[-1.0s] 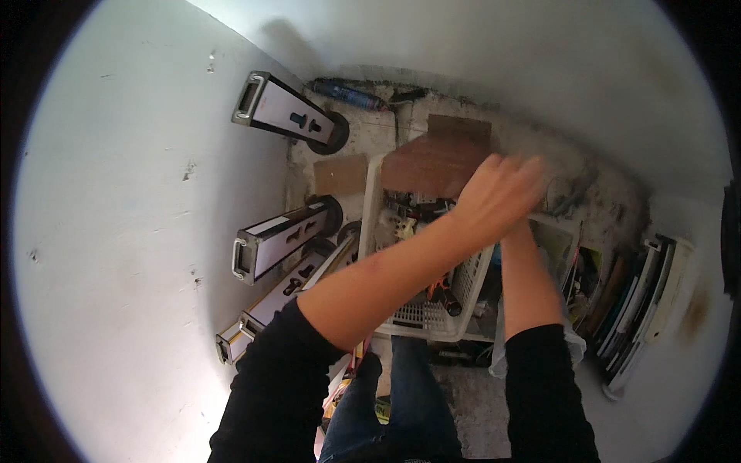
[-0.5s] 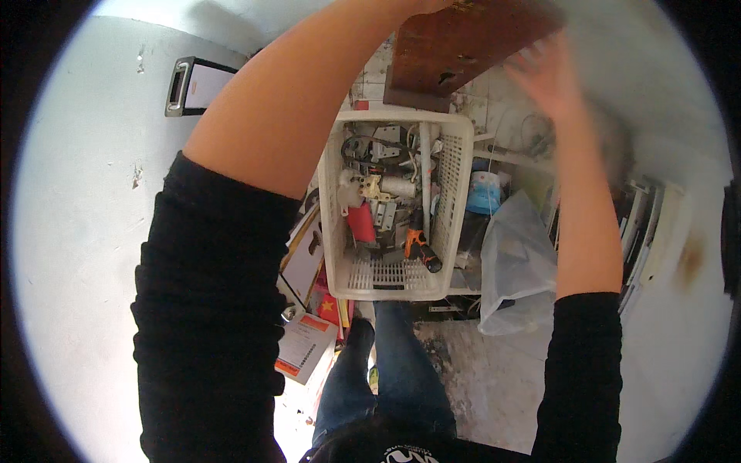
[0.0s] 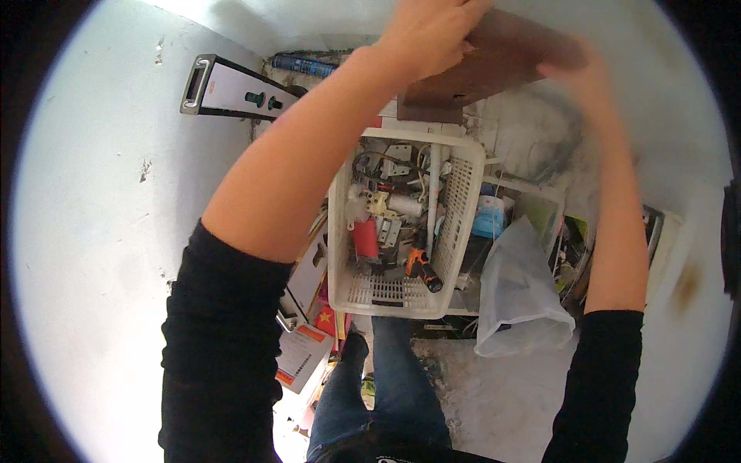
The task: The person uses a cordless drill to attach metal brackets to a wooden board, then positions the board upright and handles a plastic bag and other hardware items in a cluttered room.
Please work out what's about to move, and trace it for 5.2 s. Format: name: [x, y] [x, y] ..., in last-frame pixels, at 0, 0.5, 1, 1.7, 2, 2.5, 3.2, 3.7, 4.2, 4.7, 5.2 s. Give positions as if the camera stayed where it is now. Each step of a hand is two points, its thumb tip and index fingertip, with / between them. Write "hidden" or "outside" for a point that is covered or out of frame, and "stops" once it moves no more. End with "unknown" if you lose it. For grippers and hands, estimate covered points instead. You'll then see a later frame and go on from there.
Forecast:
brown wooden board: [486, 64] [451, 58] [443, 68] stops
white lock display stand with handle: [307, 272] [307, 272] [307, 272] [300, 283] [300, 276] [295, 254] [298, 249] [292, 256] [268, 240] stops
white lock display stand with handle: [242, 233] [242, 233] [242, 233] [242, 233] [242, 233] [242, 233] [238, 230] [223, 231] stops
gold-edged white lock display stand: [256, 288] [256, 288] [256, 288] [256, 288] [256, 288] [256, 288] [256, 288] [256, 288] [252, 291] [232, 286] [225, 293]
left hand: [464, 37]/[481, 3] [379, 20]/outside [289, 310]/[273, 299] [302, 322]/[296, 314] [243, 310]/[211, 318] [226, 280]/[194, 283] [201, 239]/[201, 242] [187, 243]/[183, 240] [244, 316]/[237, 316] [209, 306]/[212, 312] [211, 309]/[217, 314]
right hand: [545, 63]/[565, 38] [510, 54]/[522, 36] [369, 184]/[361, 155] [294, 311]/[305, 300] [305, 308]/[310, 296] [294, 259]/[299, 259] [303, 259]/[303, 256] [288, 271]/[288, 266] [264, 243]/[269, 234] [281, 253]/[285, 246] [282, 236]/[293, 245]

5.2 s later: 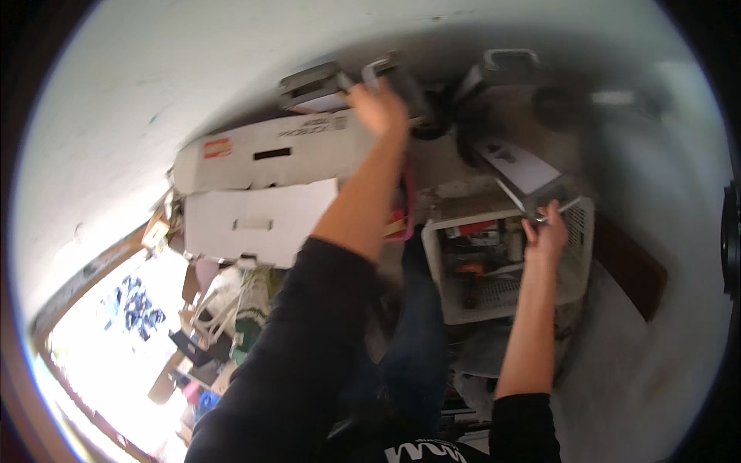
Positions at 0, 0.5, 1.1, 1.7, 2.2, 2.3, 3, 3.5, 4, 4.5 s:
black-edged white lock display stand: [596, 102] [596, 102] [596, 102] [606, 118] [610, 161] [610, 170] [643, 394] [490, 412] [513, 312] [462, 243]
white lock display stand with handle: [519, 169] [525, 154] [526, 158] [524, 160] [529, 168] [528, 168] [517, 171] stops
gold-edged white lock display stand: [403, 93] [406, 105] stops
left hand: [383, 79]/[369, 87] [364, 101]/[358, 110] [545, 200]/[560, 171] [544, 184]/[554, 160] [548, 179]/[554, 156] [545, 183]/[551, 159] [584, 291]/[571, 247] [512, 389]/[496, 380] [500, 350]/[494, 290] [380, 281]/[431, 260]
right hand: [555, 200]/[541, 206] [514, 156]/[507, 154] [635, 119]/[641, 109] [632, 131]/[633, 126] [613, 165]/[618, 178] [633, 159]/[631, 171] unknown

